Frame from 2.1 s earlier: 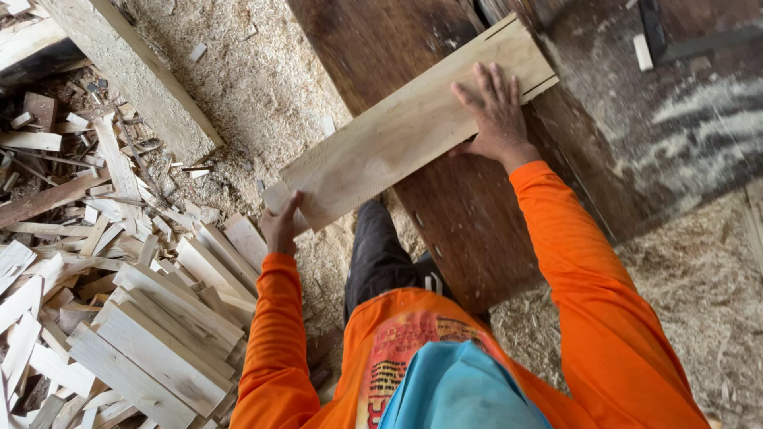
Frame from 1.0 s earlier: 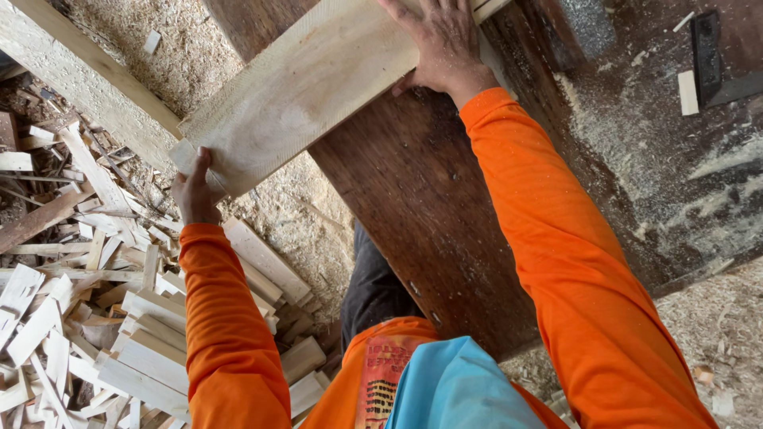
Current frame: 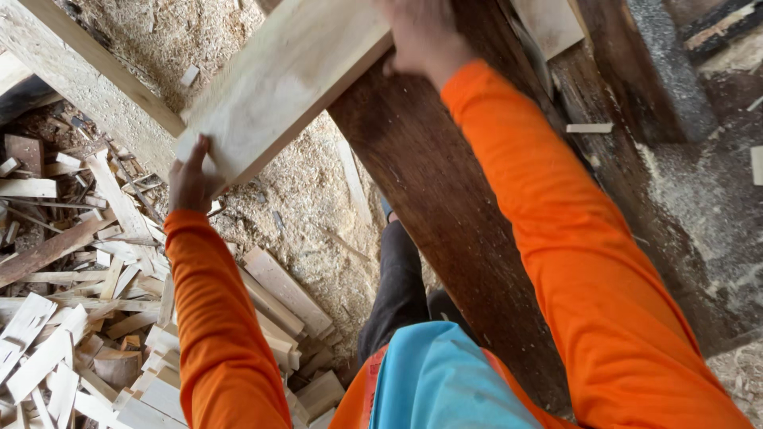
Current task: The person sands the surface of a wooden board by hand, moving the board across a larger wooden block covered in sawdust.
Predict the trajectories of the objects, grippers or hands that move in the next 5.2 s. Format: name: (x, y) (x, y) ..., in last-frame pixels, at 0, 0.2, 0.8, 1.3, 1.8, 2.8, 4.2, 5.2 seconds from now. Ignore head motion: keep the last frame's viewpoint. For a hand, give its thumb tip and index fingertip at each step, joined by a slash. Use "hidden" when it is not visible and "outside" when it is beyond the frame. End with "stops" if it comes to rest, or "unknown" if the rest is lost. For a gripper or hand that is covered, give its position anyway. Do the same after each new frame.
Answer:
pale wooden board with tenon ends: (312, 66) (349, 132) (478, 349) (457, 313) (480, 320) (442, 163) (335, 46) (498, 307)
left hand: (205, 139)/(214, 143) (208, 217)/(213, 238) (277, 347)/(306, 332) (308, 328)/(325, 342) (340, 354)/(337, 343) (305, 232)/(294, 226) (228, 129)/(229, 132) (413, 351)/(373, 343)
right hand: (388, 66)/outside (375, 155)/(389, 112) (516, 386)/(547, 344) (582, 146)/(598, 140) (528, 346)/(548, 301) (498, 193)/(508, 103) (403, 48)/(418, 1) (534, 294)/(559, 269)

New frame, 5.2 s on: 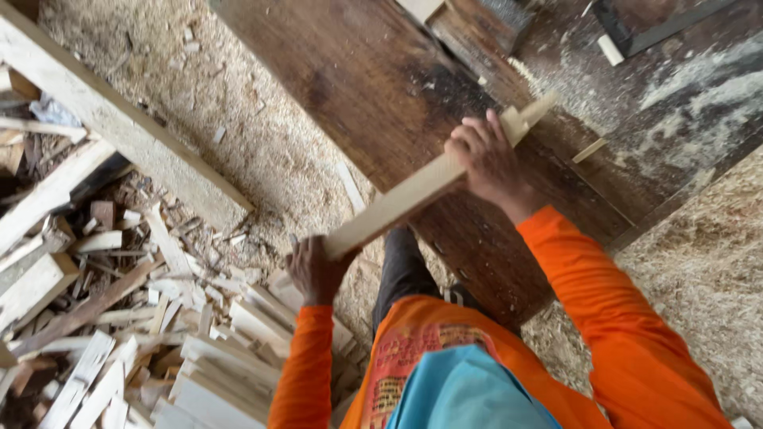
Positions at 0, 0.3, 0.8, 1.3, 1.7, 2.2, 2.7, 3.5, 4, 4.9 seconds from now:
pale wooden board with tenon ends: (417, 191) (384, 130) (347, 93) (332, 79) (413, 172) (417, 180) (416, 179) (411, 177) (372, 146) (341, 88)
small pale wood offcut strip: (589, 150) (589, 150) (589, 150) (589, 150) (589, 150) (589, 150) (566, 149) hidden hidden hidden
left hand: (361, 247)/(326, 243) (336, 195)/(302, 199) (307, 158)/(272, 160) (296, 146)/(259, 147) (344, 236)/(323, 226) (343, 237)/(330, 227) (345, 235)/(331, 222) (360, 258)/(358, 219) (334, 198)/(301, 196) (305, 144)/(274, 146)
right hand: (445, 175)/(448, 141) (420, 98)/(412, 78) (382, 79)/(370, 33) (369, 62)/(355, 17) (438, 126)/(441, 91) (520, 130)/(529, 101) (571, 153)/(574, 152) (429, 256)/(420, 196) (395, 106)/(379, 96) (370, 67)/(351, 40)

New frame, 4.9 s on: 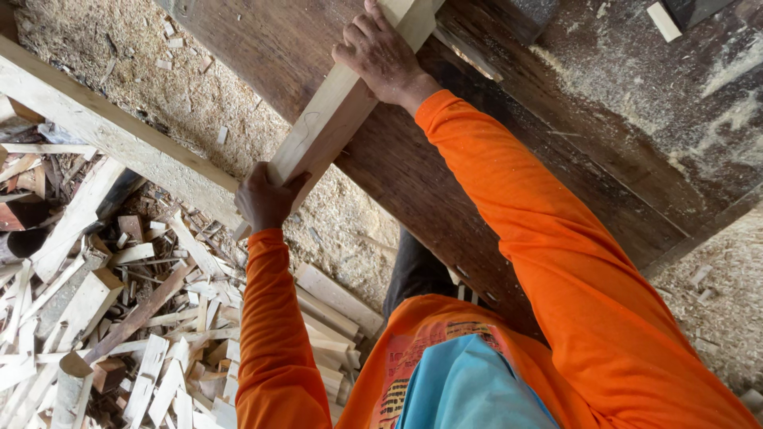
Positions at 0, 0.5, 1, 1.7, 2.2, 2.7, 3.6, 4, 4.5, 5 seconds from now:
pale wooden board with tenon ends: (337, 110) (376, 141) (580, 319) (592, 363) outside outside outside stops
left hand: (308, 173)/(276, 180) (335, 214)/(302, 218) (498, 314)/(496, 290) (548, 320)/(589, 283) (520, 312)/(562, 272) (580, 319)/(588, 272) (598, 414)/(589, 379) (635, 402)/(624, 370) outside/(620, 412) outside/(665, 418)
right hand: (367, 74)/(342, 50) (395, 104)/(380, 94) (630, 360)/(638, 330) (528, 400)/(547, 410) (446, 402)/(432, 404) outside outside outside outside (605, 410)/(592, 403)

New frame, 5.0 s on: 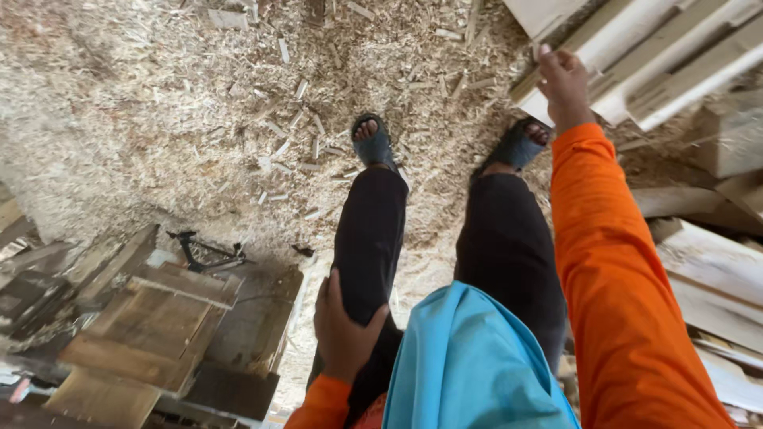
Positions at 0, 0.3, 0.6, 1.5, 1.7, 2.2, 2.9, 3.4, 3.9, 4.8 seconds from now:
pale wooden board with slotted ends: (545, 14) (536, 18) (541, 16) outside outside outside outside outside outside outside
left hand: (387, 308)/(334, 269) (375, 286)/(324, 254) (375, 290)/(325, 257) (398, 370)/(385, 338) (336, 397)/(367, 361) outside outside outside outside outside
right hand: (541, 53)/(551, 51) (558, 5)/(558, 7) (568, 1)/outside outside outside outside outside outside outside outside

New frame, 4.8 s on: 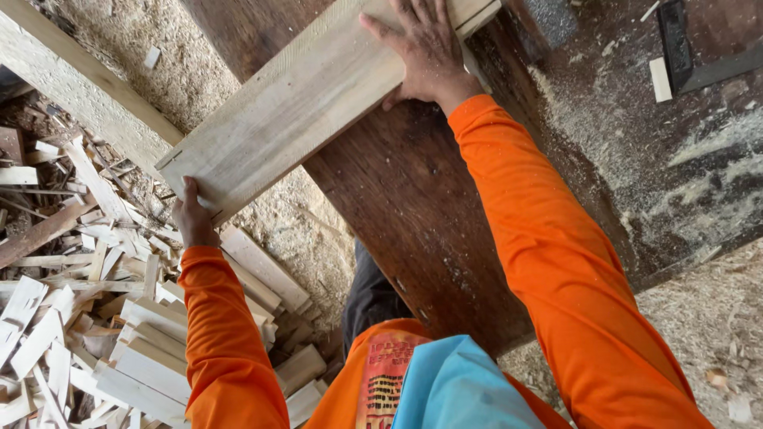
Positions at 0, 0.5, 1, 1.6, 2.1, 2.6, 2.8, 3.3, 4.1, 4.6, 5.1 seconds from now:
pale wooden board with slotted ends: (320, 98) (281, 54) outside (308, 184) (374, 252) (373, 203) (373, 160) (341, 117) (311, 90) (275, 59) outside
left hand: (186, 178)/(200, 186) (158, 138)/(173, 145) (111, 74)/(118, 79) (182, 253)/(205, 268) (193, 325)/(201, 305) (249, 268)/(245, 246) (247, 237)/(242, 224) (216, 194)/(214, 191) (186, 165)/(190, 163) (155, 126)/(158, 124) (104, 52)/(121, 67)
right hand: (387, 105)/(363, 13) (360, 62)/outside outside (335, 186)/(321, 152) (404, 280)/(420, 235) (423, 238)/(414, 164) (425, 199)/(411, 111) (404, 145)/(385, 47) (380, 106)/(354, 4) unknown

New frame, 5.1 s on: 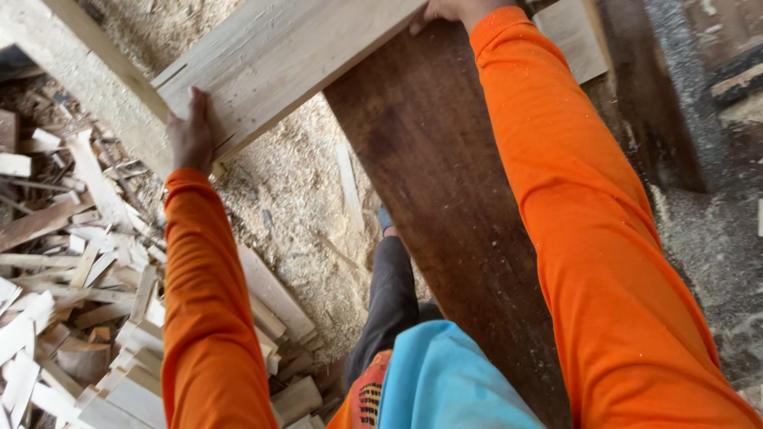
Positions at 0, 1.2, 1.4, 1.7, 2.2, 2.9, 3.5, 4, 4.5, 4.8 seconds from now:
pale wooden board with slotted ends: (304, 45) (467, 249) (443, 213) (423, 187) (402, 168) (475, 285) (476, 291) (438, 223) (427, 186) (416, 181)
left hand: (193, 101)/(197, 112) (368, 312)/(323, 313) (353, 273)/(303, 272) (336, 254)/(286, 254) (327, 234)/(275, 235) (371, 324)/(344, 299) (366, 370)/(378, 328) (372, 279)/(329, 274) (355, 246)/(311, 249) (349, 235)/(305, 237)
right hand: (407, 29)/(424, 6) (518, 212)/(526, 198) (499, 183)/(508, 162) (472, 174)/(491, 129) (459, 142)/(474, 94) (518, 290)/(548, 244) (508, 321)/(534, 252) (502, 186)/(508, 163) (493, 145)/(502, 125) (479, 158)/(497, 116)

